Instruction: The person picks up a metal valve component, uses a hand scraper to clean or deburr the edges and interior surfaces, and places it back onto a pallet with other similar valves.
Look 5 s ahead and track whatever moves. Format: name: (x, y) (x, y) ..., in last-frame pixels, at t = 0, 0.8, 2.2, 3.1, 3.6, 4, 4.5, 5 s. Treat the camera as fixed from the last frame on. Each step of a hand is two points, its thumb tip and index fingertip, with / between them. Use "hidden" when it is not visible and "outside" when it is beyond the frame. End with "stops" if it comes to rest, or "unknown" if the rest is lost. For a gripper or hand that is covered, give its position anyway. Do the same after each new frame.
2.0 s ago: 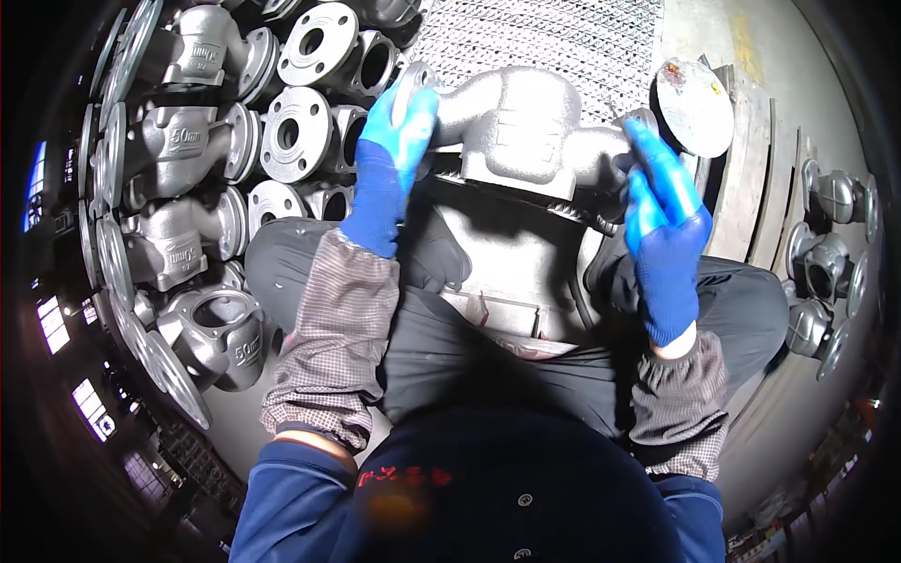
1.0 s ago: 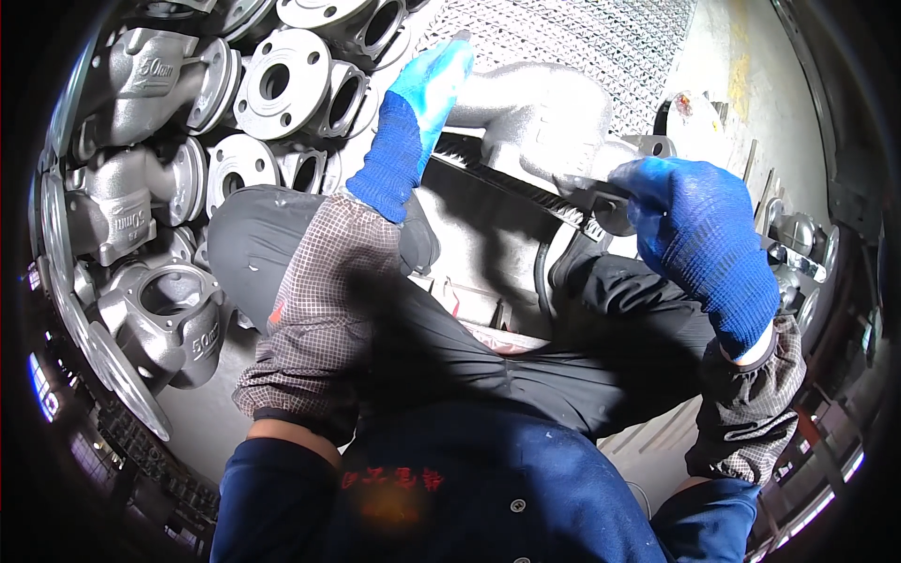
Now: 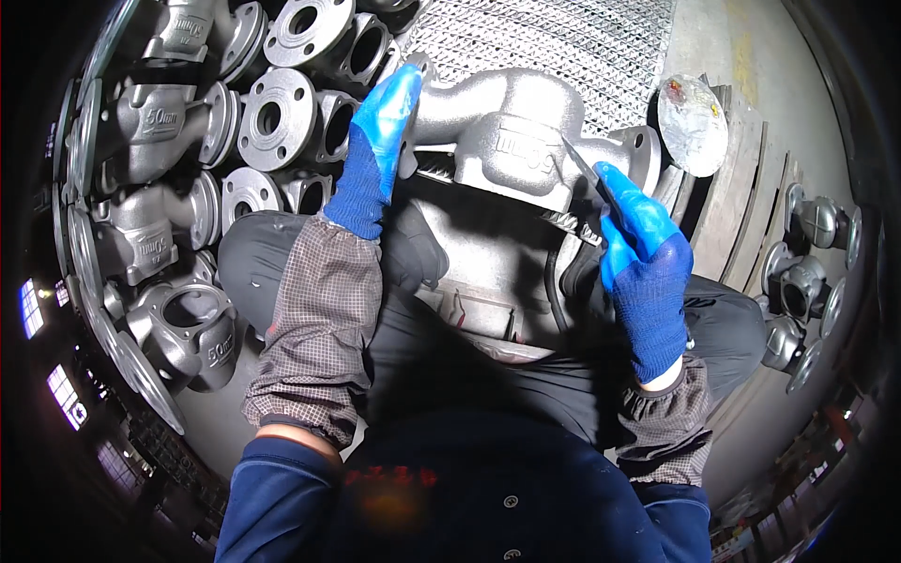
silver flanged valve body: (521, 132) (519, 132) (522, 136) (501, 155) (454, 105) (471, 146) (480, 113) (477, 112)
thin flat metal scraper: (591, 175) (569, 194) (607, 301) (579, 231) (562, 233) hidden hidden hidden
left hand: (409, 80)/(411, 71) (417, 83)/(417, 70) (411, 78)/(415, 75) (431, 172)/(384, 42) (354, 107)/(359, 56) (416, 134)/(415, 76) (407, 44)/(404, 20) (409, 60)/(415, 38)
right hand: (610, 214)/(606, 171) (587, 219)/(583, 182) (673, 184)/(663, 164) (590, 162)/(593, 154) (598, 135)/(578, 129) (576, 172)/(562, 117) (611, 99)/(596, 52) (611, 86)/(603, 39)

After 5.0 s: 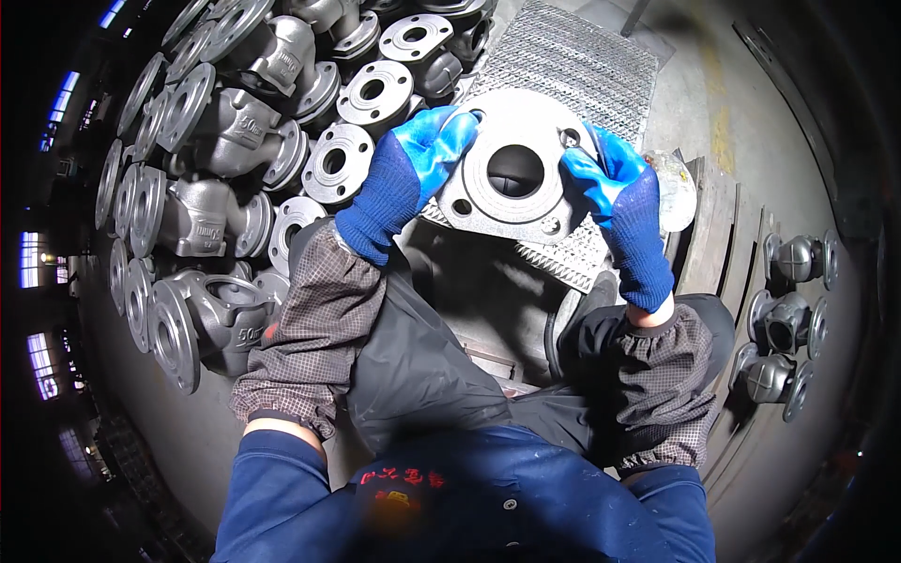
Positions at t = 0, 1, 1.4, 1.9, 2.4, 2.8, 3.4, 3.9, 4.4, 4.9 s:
silver flanged valve body: (515, 166) (535, 126) (538, 115) stops
thin flat metal scraper: hidden hidden hidden (672, 252) (667, 216) (656, 212) (662, 213) (659, 153) (652, 142) (650, 159)
pneumatic die grinder with hose: hidden hidden hidden (694, 255) (625, 197) (618, 158) (625, 186) (631, 156) (630, 147) (631, 154)
left hand: (480, 129)/(481, 118) (531, 55)/(508, 22) (525, 79)/(550, 39) (563, 195)/(575, 187) (647, 192)/(657, 210) (640, 165)/(647, 187) (628, 174)/(649, 209) (575, 161)/(549, 103) stops
right hand: (591, 148)/(591, 123) (645, 281)/(627, 281) (608, 260)/(605, 272) (658, 264)/(656, 265) (639, 222)/(593, 223) (609, 228)/(599, 216) (634, 222)/(594, 239) (643, 177)/(629, 189) (640, 167)/(640, 190) (633, 183)/(637, 192)

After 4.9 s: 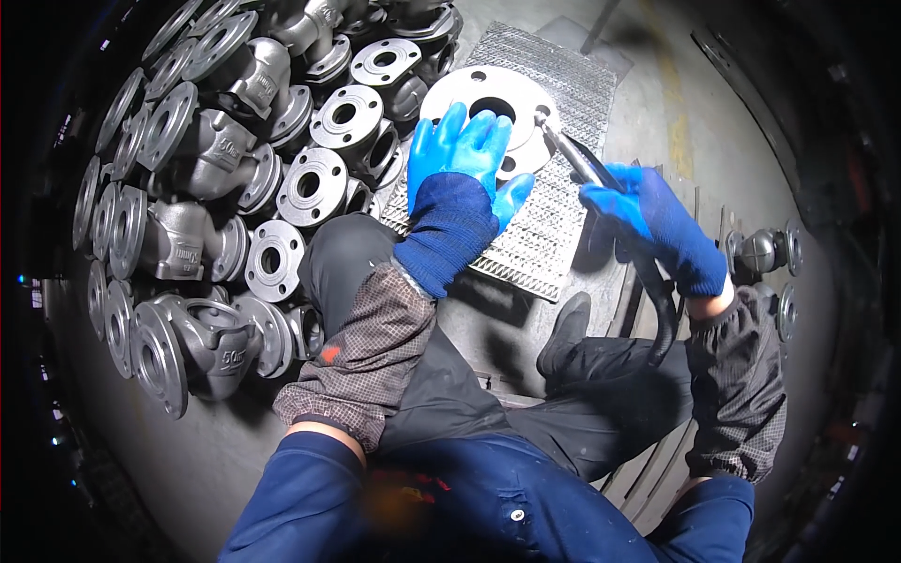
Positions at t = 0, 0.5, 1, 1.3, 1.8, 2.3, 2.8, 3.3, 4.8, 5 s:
silver flanged valve body: (489, 127) (485, 125) (490, 126) (489, 126) (488, 126) (490, 125) (478, 135) (478, 135) (541, 213) (503, 199)
thin flat metal scraper: (598, 167) (596, 138) (605, 167) (606, 158) (606, 169) (607, 156) (608, 250) (579, 263) (644, 226) (611, 207)
pneumatic die grinder with hose: (580, 165) (582, 143) (580, 159) (584, 150) (583, 160) (587, 152) (559, 238) hidden hidden hidden
left hand: (523, 175)/(502, 120) (520, 174)/(501, 120) (523, 177)/(503, 122) (520, 177)/(503, 122) (521, 176)/(502, 123) (518, 177)/(502, 123) (564, 250)/(586, 252) (561, 258)/(561, 256) (540, 183)/(538, 169) (459, 167)/(458, 148)
right hand: (583, 192)/(587, 199) (594, 171)/(598, 182) (595, 185)/(590, 176) (593, 179)/(590, 167) (592, 191)/(584, 172) (596, 180)/(594, 183) (590, 276)/(552, 264) (568, 278)/(559, 283) (615, 228)/(601, 236) (578, 205)/(566, 198)

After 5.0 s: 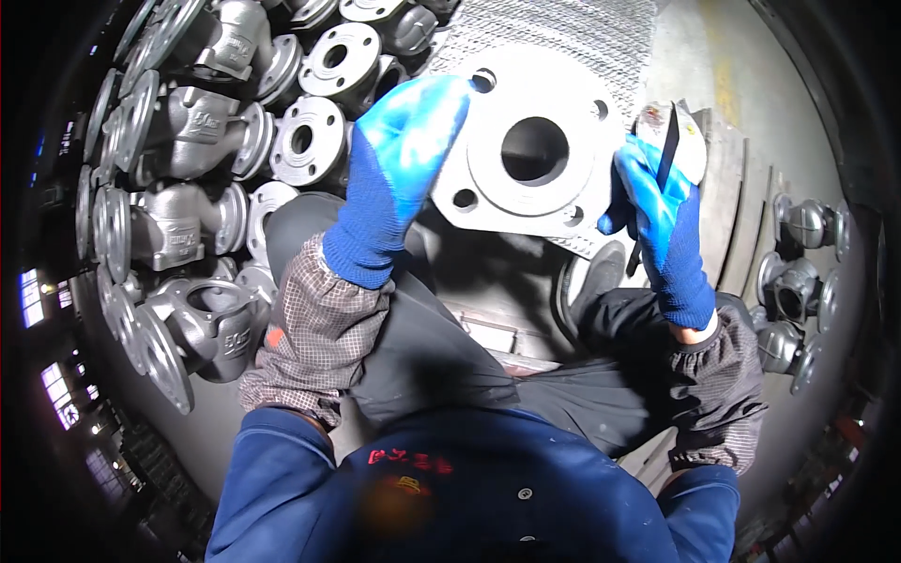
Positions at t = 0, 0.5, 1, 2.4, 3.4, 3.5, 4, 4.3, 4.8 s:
silver flanged valve body: (529, 148) (387, 120) (443, 166) (545, 188) (487, 192) (481, 189) (461, 196) (471, 198) (478, 181)
thin flat metal scraper: (666, 166) (483, 22) (621, 137) (716, 195) (675, 193) (668, 192) (564, 294) (571, 294) (571, 268)
left hand: (464, 111)/(465, 87) (295, 126)/(318, 98) (375, 171)/(373, 144) (369, 117)/(390, 112) (353, 197)/(359, 169) (353, 201)/(353, 171) (349, 174)/(343, 148) (366, 180)/(348, 136) (375, 146)/(358, 104)
right hand: (626, 161)/(610, 149) (454, 71)/(441, 73) (566, 150)/(544, 109) (682, 177)/(681, 141) (627, 212)/(622, 172) (623, 209)/(621, 171) (586, 198)/(575, 186) (564, 221)/(567, 192) (561, 182)/(561, 160)

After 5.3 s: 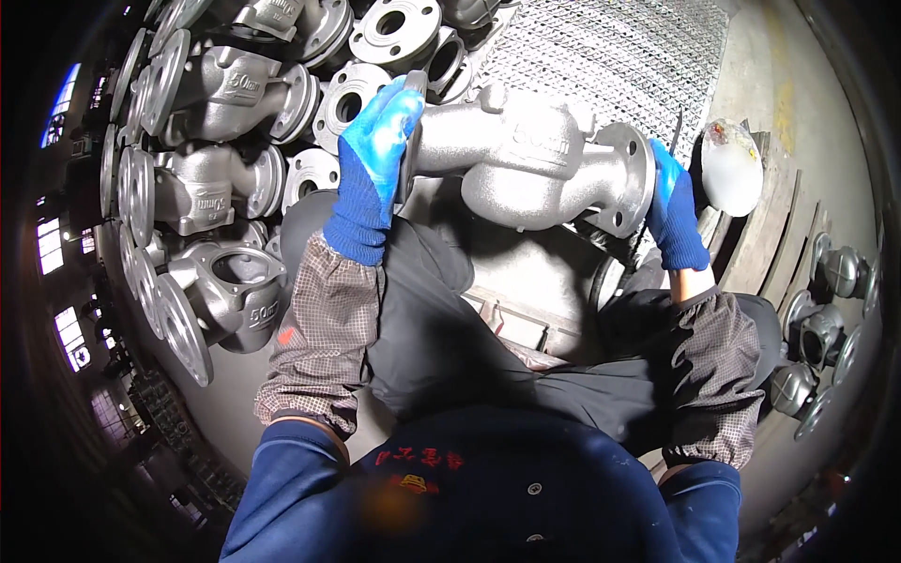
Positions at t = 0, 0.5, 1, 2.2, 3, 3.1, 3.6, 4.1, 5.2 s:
silver flanged valve body: (524, 158) (545, 152) (591, 156) (590, 167) stops
thin flat metal scraper: (667, 162) (710, 167) (687, 199) (631, 184) (628, 186) stops
left hand: (415, 107)/(407, 84) (441, 94)/(452, 89) (490, 98)/(493, 99) (496, 127)/(492, 122) (497, 133)/(494, 126) (498, 134)/(495, 126) (498, 145)/(495, 129) (502, 156)/(501, 135) (499, 143)/(497, 135)
right hand: (637, 159)/(636, 139) (728, 183)/(715, 165) (689, 228)/(685, 203) (653, 226)/(646, 184) (644, 230)/(640, 183) (644, 229)/(640, 181) stops

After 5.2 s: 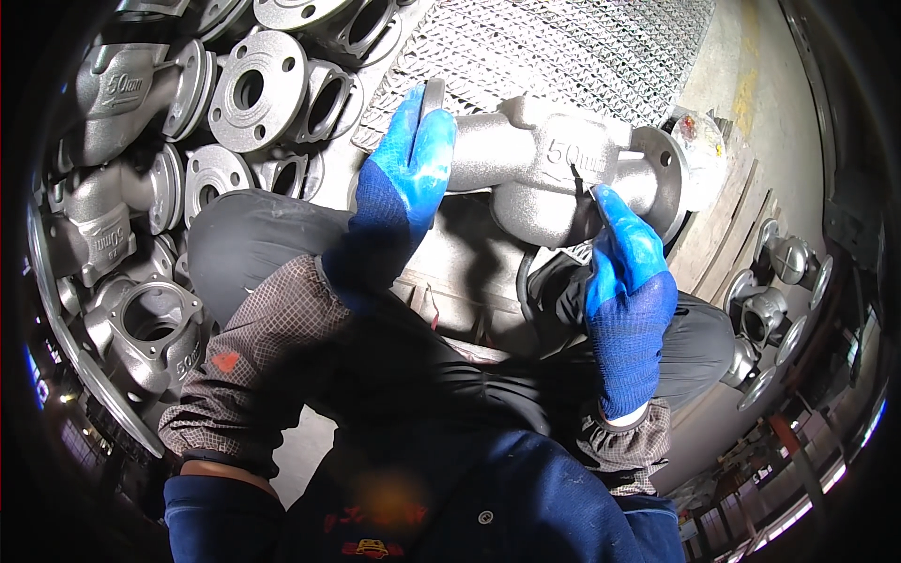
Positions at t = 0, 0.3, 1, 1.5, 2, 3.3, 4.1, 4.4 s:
silver flanged valve body: (553, 169) (553, 170) (551, 169) (553, 169) (552, 170) (554, 170) (551, 164) (553, 149)
thin flat metal scraper: (593, 198) (588, 198) (591, 198) (587, 197) (584, 197) (589, 197) (684, 177) (702, 165)
left hand: (442, 131)/(436, 115) (436, 134)/(445, 127) (444, 130)/(444, 116) (444, 128)/(442, 110) (441, 127)/(452, 122) (444, 127)/(436, 105) (440, 121)/(438, 113) (439, 98)/(435, 77)
right hand: (606, 245)/(611, 193) (604, 246)/(609, 195) (603, 249)/(609, 198) (600, 251)/(607, 195) (602, 253)/(605, 198) (615, 245)/(607, 195) (679, 232)/(696, 191) (696, 189)/(702, 169)

